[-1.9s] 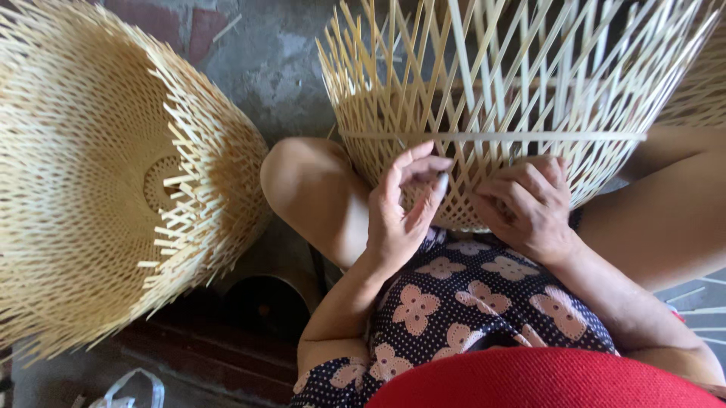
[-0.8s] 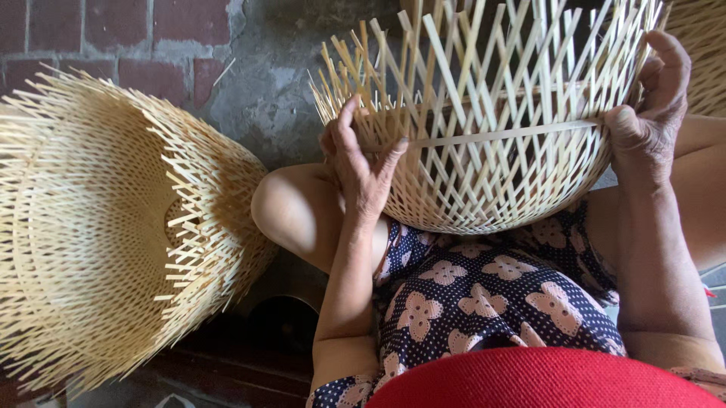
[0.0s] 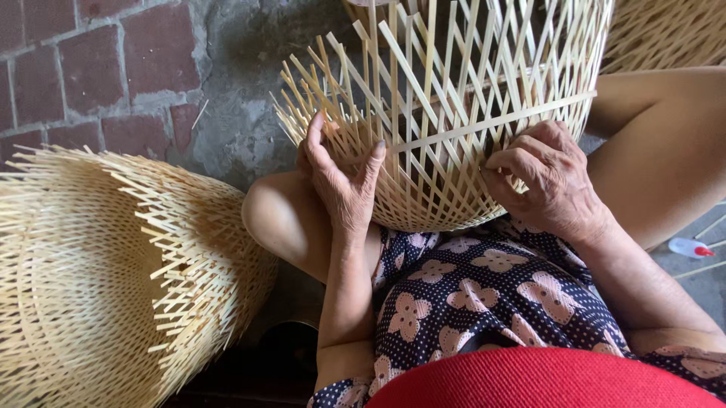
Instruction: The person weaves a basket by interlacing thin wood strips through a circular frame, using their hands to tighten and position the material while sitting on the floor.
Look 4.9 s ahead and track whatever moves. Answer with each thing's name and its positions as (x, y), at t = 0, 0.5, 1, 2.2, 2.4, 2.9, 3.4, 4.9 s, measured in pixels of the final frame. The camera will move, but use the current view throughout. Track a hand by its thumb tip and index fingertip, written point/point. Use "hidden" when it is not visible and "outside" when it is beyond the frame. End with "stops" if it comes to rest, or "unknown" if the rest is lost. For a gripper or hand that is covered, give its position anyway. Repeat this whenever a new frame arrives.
partly woven bamboo basket with hoop band: (459, 113) (445, 115) (440, 115) (429, 129) (433, 126) (430, 126) (425, 130) (415, 135)
left hand: (386, 146)/(318, 115) (385, 144)/(316, 115) (382, 144)/(313, 115) (416, 95)/(395, 78) (416, 98)/(405, 77) (414, 125)/(398, 120) (376, 119)/(368, 108) (378, 143)/(368, 141)
right hand: (489, 170)/(496, 166) (492, 161)/(496, 160) (490, 156)/(495, 160) (434, 106)/(448, 101) (440, 103)/(454, 96) (412, 87)/(408, 83) (409, 112)/(418, 92) (383, 141)/(379, 114)

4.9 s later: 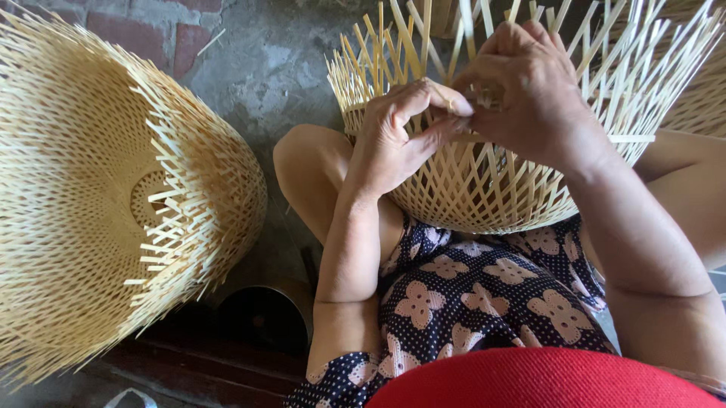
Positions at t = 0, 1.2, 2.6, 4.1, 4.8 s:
partly woven bamboo basket with hoop band: (499, 122) (514, 114) (494, 123) (506, 121) (521, 116)
left hand: (461, 119)/(458, 113) (444, 141)/(400, 66) (346, 98)/(356, 97) (520, 234)/(490, 155) (492, 118)/(493, 81)
right hand: (454, 121)/(462, 92) (596, 147)/(683, 58) (664, 102)/(678, 70) (660, 93)/(667, 68) (687, 75)/(719, 53)

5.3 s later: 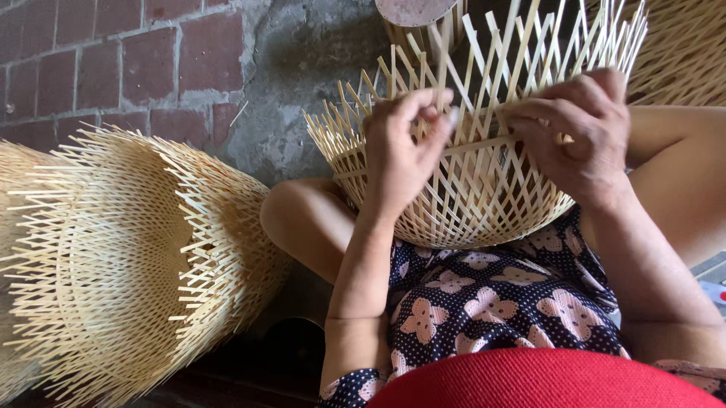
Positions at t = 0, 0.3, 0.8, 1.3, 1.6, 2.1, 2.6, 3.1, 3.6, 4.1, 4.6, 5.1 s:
left hand: (463, 114)/(447, 99) (467, 120)/(457, 118) (472, 130)/(455, 126) (465, 121)/(454, 106) (457, 136)/(443, 140) (446, 122)/(439, 112) (408, 117)/(400, 99) (413, 118)/(408, 115) (433, 123)/(416, 106) (429, 134)/(413, 131) (456, 133)/(439, 115) (458, 149)/(442, 140)
right hand: (521, 115)/(519, 108) (488, 116)/(497, 101) (476, 117)/(454, 95) (470, 119)/(469, 94) (441, 130)/(441, 110) (469, 122)/(469, 114) (492, 152)/(505, 150) (485, 132)/(498, 127) (494, 118)/(504, 115) (494, 121)/(502, 119) (478, 102)/(477, 83) (475, 125)/(465, 108)

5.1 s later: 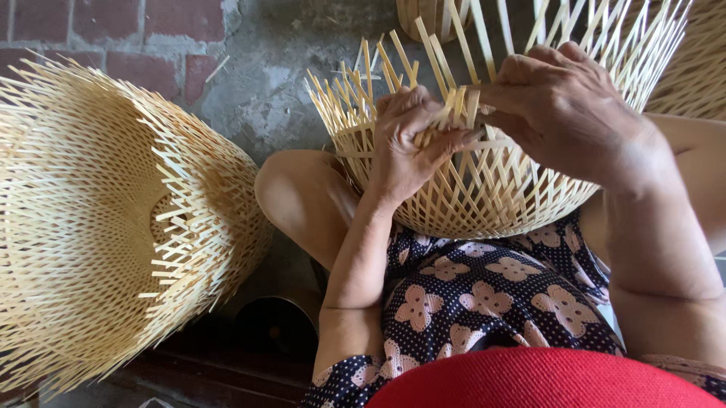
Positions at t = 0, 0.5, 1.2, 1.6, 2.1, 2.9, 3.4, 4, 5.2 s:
left hand: (474, 141)/(458, 130) (466, 128)/(451, 94) (454, 127)/(448, 111) (449, 100)/(439, 95) (438, 129)/(429, 116) (448, 140)/(442, 124) (385, 132)/(377, 124) (329, 117)/(315, 104) (329, 112)/(348, 102)
right hand: (494, 118)/(487, 98) (474, 127)/(464, 74) (464, 111)/(470, 91) (500, 164)/(501, 147) (492, 161)/(489, 146) (458, 108)/(464, 88) (537, 203)/(549, 159) (593, 120)/(651, 53) (662, 93)/(658, 52)

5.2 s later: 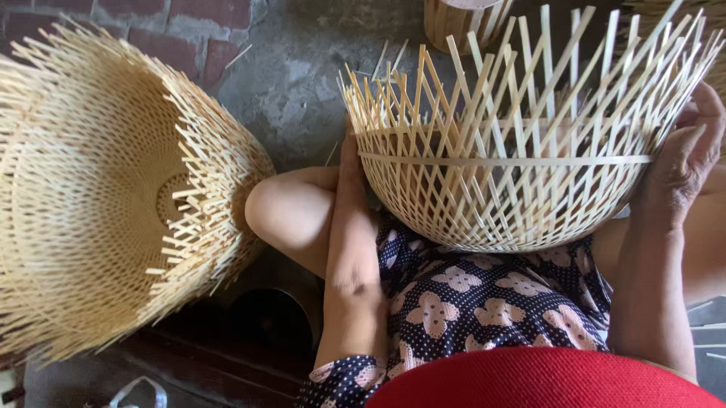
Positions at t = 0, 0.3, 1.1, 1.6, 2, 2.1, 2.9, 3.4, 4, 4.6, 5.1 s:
partly woven bamboo basket with hoop band: (508, 138) (533, 168) (488, 174) (530, 143) (537, 150) (537, 148) (535, 152) (544, 150) (537, 156) stops
left hand: (346, 110)/(366, 101) (357, 120)/(359, 105) (519, 171)/(496, 120) (489, 165)/(450, 112) (521, 139)/(507, 105) (535, 145)/(517, 117) (539, 147)/(519, 128) (534, 161)/(524, 149) (522, 138)/(523, 115) (512, 149)/(502, 134) (508, 158)/(497, 149)
right hand: (698, 128)/(694, 85) (667, 120)/(666, 84) unknown

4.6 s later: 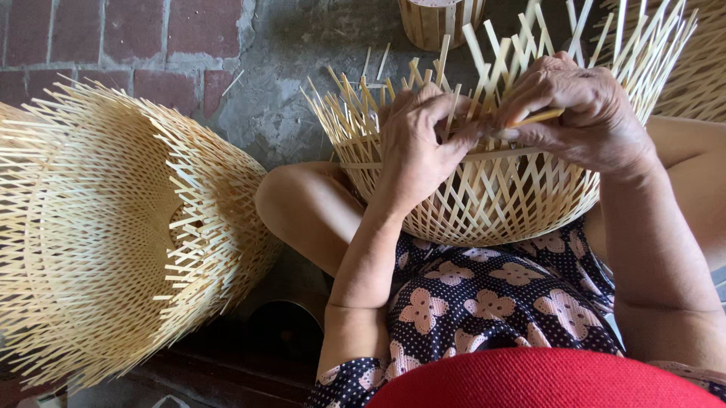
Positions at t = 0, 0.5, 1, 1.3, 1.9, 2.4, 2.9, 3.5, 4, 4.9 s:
left hand: (474, 130)/(462, 117) (465, 139)/(452, 131) (460, 146)/(448, 141) (447, 138)/(435, 130) (415, 124)/(397, 99) (442, 134)/(423, 114) (454, 146)/(445, 142) (456, 163)/(439, 150) (458, 154)/(443, 143) (427, 172)/(377, 113)
right hand: (501, 129)/(509, 128) (459, 142)/(458, 109) (450, 137)/(453, 110) (457, 153)/(464, 126) (491, 144)/(506, 137) (501, 165)/(513, 155) (488, 142)/(497, 133) (462, 133)/(453, 110) (452, 140)/(453, 114) (620, 144)/(697, 41)

